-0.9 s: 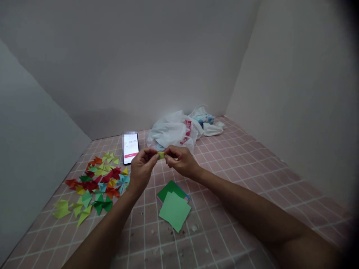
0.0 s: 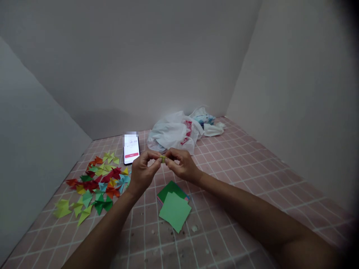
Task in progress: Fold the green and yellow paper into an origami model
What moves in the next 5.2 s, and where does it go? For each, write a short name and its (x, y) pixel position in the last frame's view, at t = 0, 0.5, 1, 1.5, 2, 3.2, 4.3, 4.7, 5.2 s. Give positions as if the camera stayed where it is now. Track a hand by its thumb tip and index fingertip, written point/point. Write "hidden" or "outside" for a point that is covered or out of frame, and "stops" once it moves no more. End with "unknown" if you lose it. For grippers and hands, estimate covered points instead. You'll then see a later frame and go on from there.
small yellow origami paper: (163, 159) (163, 159) (164, 162) (163, 159) (162, 160) (162, 171) (173, 201) (174, 203) (173, 205)
left hand: (161, 159)/(159, 160) (163, 158)/(160, 161) (164, 159)/(161, 159) (167, 158)/(166, 160) (164, 160)/(160, 166) (164, 163)/(160, 171) (177, 208)/(172, 216) (175, 208)/(170, 217) (179, 212)/(171, 210)
right hand: (165, 160)/(168, 164) (165, 159)/(169, 163) (164, 159)/(168, 162) (166, 154)/(172, 162) (162, 157)/(167, 165) (159, 168)/(165, 168) (174, 207)/(178, 210) (175, 211)/(179, 213) (176, 210)/(180, 213)

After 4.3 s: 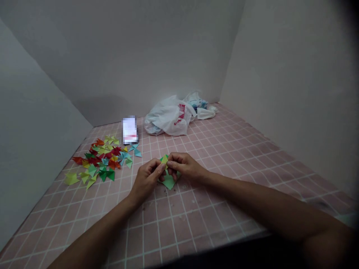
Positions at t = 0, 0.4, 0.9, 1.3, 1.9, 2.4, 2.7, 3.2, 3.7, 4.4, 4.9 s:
small yellow origami paper: (164, 161) (165, 162) (164, 163) (165, 161) (165, 163) (165, 164) (164, 173) (165, 164) (167, 166) (165, 169) (166, 166)
left hand: (167, 164)/(164, 173) (166, 165)/(162, 172) (168, 166)/(163, 167) (167, 166)/(161, 165) (168, 166)/(163, 164) (166, 166)/(162, 168) (164, 165)/(161, 174) (168, 168)/(164, 177) (166, 164)/(163, 173) stops
right hand: (165, 164)/(169, 169) (165, 166)/(170, 170) (166, 165)/(170, 169) (167, 161)/(170, 168) (167, 166)/(169, 167) (164, 171)/(167, 173) (164, 176)/(169, 180) (165, 168)/(170, 172) (166, 166)/(173, 171) (167, 167)/(172, 175) (168, 163)/(171, 170)

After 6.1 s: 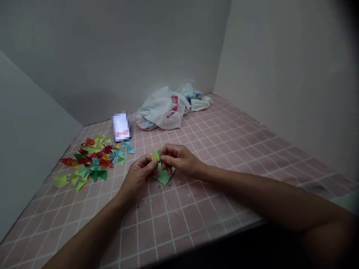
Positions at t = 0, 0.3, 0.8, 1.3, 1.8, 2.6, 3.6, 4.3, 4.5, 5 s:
left hand: (160, 160)/(159, 163) (157, 160)/(154, 161) (159, 162)/(154, 162) (154, 162)/(157, 162) (154, 165)/(159, 166) (154, 166)/(162, 161) (154, 165)/(154, 160) (154, 163)/(152, 156) stops

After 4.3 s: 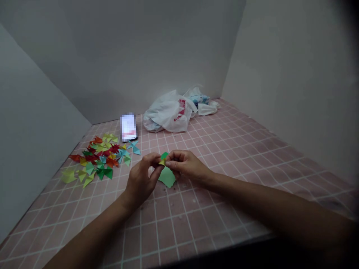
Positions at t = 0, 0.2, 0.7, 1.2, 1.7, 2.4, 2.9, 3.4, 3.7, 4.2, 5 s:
left hand: (161, 165)/(160, 158) (161, 165)/(158, 154) (159, 165)/(159, 156) (161, 164)/(161, 164) (162, 165)/(163, 166) (162, 164)/(164, 166) (161, 165)/(163, 166) (162, 165)/(164, 166) (162, 165)/(164, 167) (160, 165)/(162, 165) (162, 166)/(165, 169)
right hand: (164, 163)/(167, 165) (163, 163)/(166, 164) (163, 165)/(166, 164) (166, 165)/(168, 168) (165, 162)/(166, 164) (166, 163)/(170, 168) (166, 163)/(167, 166) (166, 164)/(167, 167) (167, 164)/(168, 168) (172, 158)/(173, 162) (169, 158)/(173, 158)

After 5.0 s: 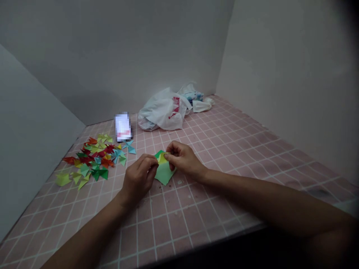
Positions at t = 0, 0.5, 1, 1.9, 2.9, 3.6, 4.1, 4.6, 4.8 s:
small yellow origami paper: (162, 159) (161, 157) (157, 157) (159, 164) (160, 164) (157, 167) (161, 168) (158, 164) (157, 165)
left hand: (156, 164)/(159, 167) (153, 162)/(155, 165) (153, 158)/(150, 156) (156, 159)/(155, 156) (160, 162)/(155, 159) (158, 160)/(153, 161) (161, 162)/(158, 164) stops
right hand: (163, 156)/(167, 156) (166, 155)/(171, 153) (163, 154)/(166, 157) (161, 162)/(164, 161) (159, 161)/(165, 161) (157, 163)/(161, 160) stops

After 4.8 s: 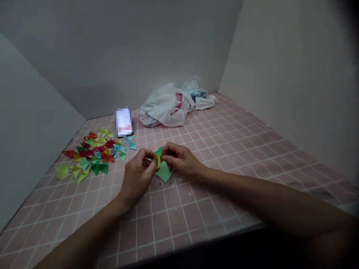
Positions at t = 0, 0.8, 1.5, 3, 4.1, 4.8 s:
left hand: (162, 161)/(157, 159) (160, 160)/(157, 164) (163, 158)/(161, 160) (157, 163)/(160, 159) (159, 164)/(162, 165) (156, 160)/(159, 161)

